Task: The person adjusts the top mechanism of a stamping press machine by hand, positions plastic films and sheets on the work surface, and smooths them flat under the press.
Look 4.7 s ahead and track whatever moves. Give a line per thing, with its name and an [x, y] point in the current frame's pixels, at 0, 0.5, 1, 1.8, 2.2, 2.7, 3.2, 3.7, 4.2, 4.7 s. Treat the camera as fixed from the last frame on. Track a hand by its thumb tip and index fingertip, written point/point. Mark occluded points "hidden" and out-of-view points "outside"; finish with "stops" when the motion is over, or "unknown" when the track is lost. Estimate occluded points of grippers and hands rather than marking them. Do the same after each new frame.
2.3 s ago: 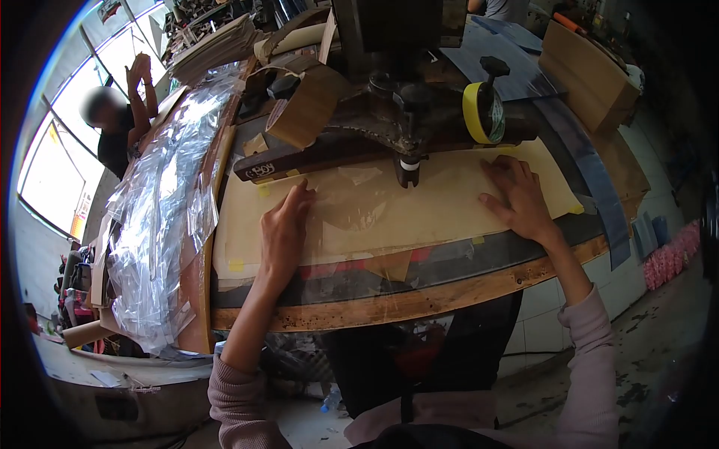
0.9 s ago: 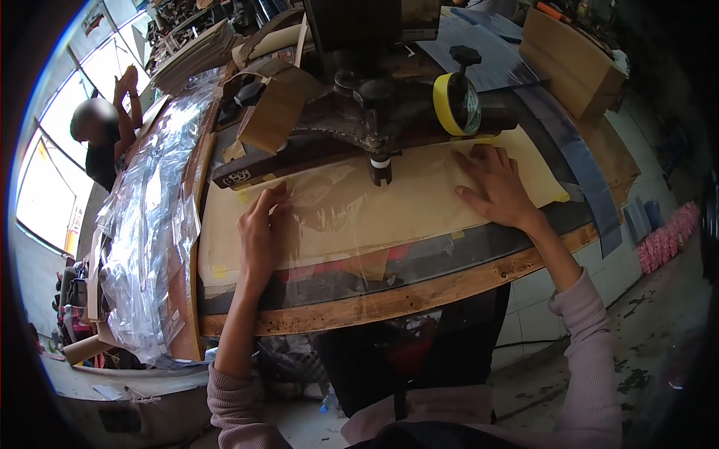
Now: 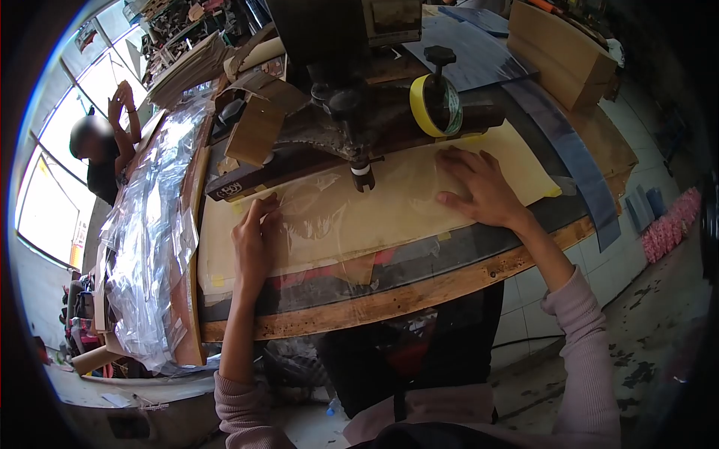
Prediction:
left hand: [273, 214]/[274, 204] [275, 215]/[274, 205] [276, 216]/[275, 204] [273, 217]/[272, 204] [271, 219]/[273, 203] [269, 220]/[271, 210] [267, 219]/[269, 206] [270, 219]/[276, 205] [281, 226]/[285, 206] [283, 227]/[295, 205]
right hand: [443, 195]/[444, 157] [439, 201]/[448, 153] [447, 202]/[437, 167] [456, 185]/[446, 171] [457, 182]/[447, 178] [457, 182]/[448, 179] [458, 180]/[450, 178] [457, 175]/[451, 175] [442, 183]/[436, 175] [390, 190]/[376, 165]

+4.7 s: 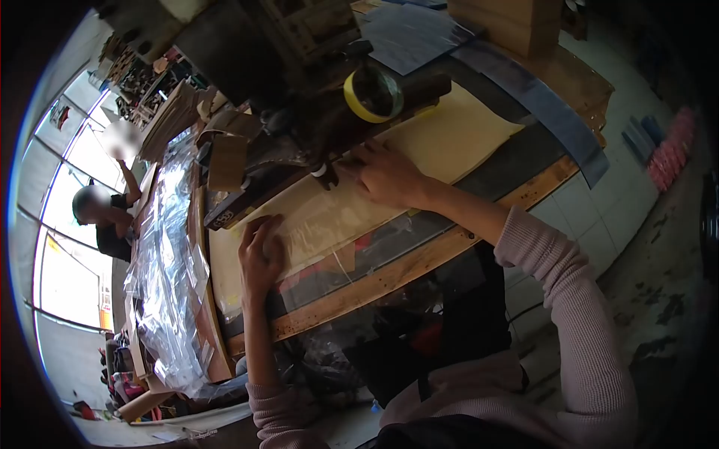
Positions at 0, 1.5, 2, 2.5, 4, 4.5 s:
clear plastic film sheet: [346, 245] [353, 237] [358, 239] [351, 236] [338, 249] [352, 299]
left hand: [273, 238]/[278, 217] [320, 206]/[314, 186] [328, 200]/[318, 188] [327, 204]/[305, 182] [320, 239]/[266, 223] [337, 311]/[282, 281]
right hand: [358, 182]/[341, 164] [356, 187]/[342, 160] [357, 187]/[346, 162] [359, 184]/[344, 159] [361, 205]/[345, 172] [398, 277]/[380, 231]

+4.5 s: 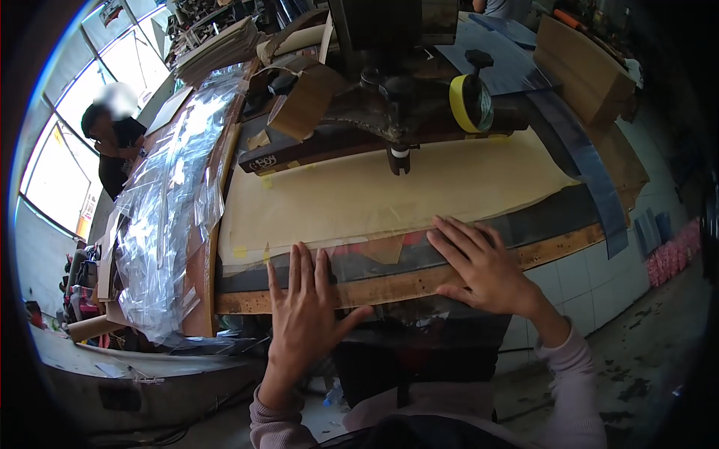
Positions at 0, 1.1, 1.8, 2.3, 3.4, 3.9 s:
clear plastic film sheet: [388, 292] [401, 219] [401, 204] [402, 208] [402, 238] [400, 234]
left hand: [366, 300]/[314, 251] [261, 178]/[267, 171] [260, 205]/[265, 215] [295, 216]/[285, 221] [376, 219]/[369, 178] [382, 202]/[375, 172]
right hand: [440, 283]/[437, 234] [541, 152]/[530, 135] [546, 158]/[548, 159] [534, 176]/[531, 175] [453, 181]/[443, 168] [417, 193]/[435, 194]

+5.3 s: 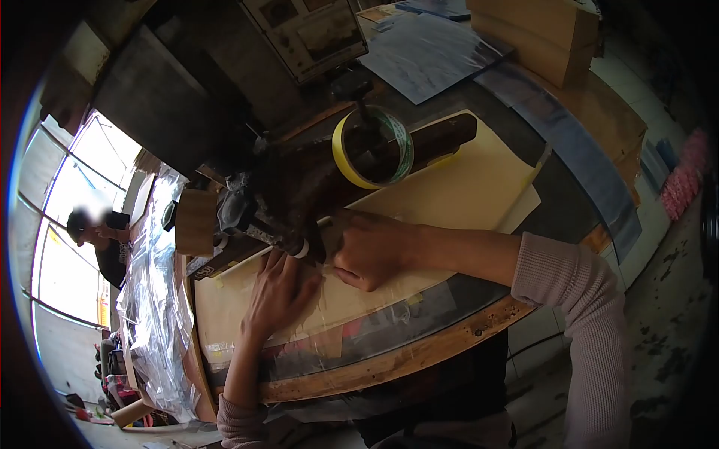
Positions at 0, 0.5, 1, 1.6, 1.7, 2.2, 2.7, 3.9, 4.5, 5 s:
left hand: [315, 279]/[301, 243] [314, 280]/[303, 243] [315, 277]/[301, 245] [312, 277]/[301, 254] [307, 275]/[300, 255] [287, 264]/[289, 260] [287, 264]/[290, 263] [314, 282]/[314, 272] [324, 275]/[313, 249] [328, 278]/[315, 250]
right hand: [348, 275]/[364, 270] [341, 273]/[359, 263] [338, 271]/[357, 267] [345, 268]/[355, 260] [345, 268]/[357, 262] [348, 275]/[346, 265] [351, 266]/[346, 253] [357, 255]/[350, 244] [339, 270]/[341, 247] [330, 274]/[344, 248]

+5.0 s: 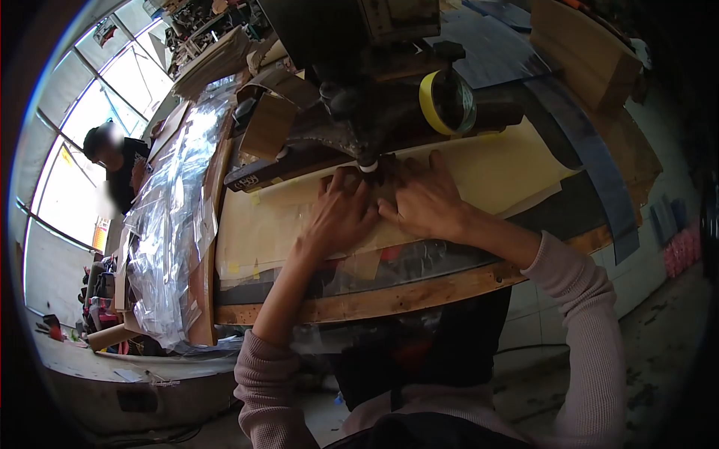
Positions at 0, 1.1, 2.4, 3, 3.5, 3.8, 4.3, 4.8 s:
clear plastic film sheet: [380, 247] [386, 252] [388, 266] [397, 258] [394, 258] [385, 260] [378, 255] [376, 254]
left hand: [376, 206]/[367, 181] [392, 195]/[391, 162] [358, 264]/[340, 215] [357, 260]/[340, 215] [354, 263]/[337, 216] [358, 257]/[340, 210] [335, 236]/[324, 200] [330, 227]/[317, 196]
right hand: [381, 202]/[393, 186] [425, 191]/[443, 160] [571, 253]/[574, 225] [560, 236]/[560, 205] [557, 222]/[578, 193] [518, 220]/[538, 181] [435, 227]/[444, 187] [433, 215]/[441, 179]

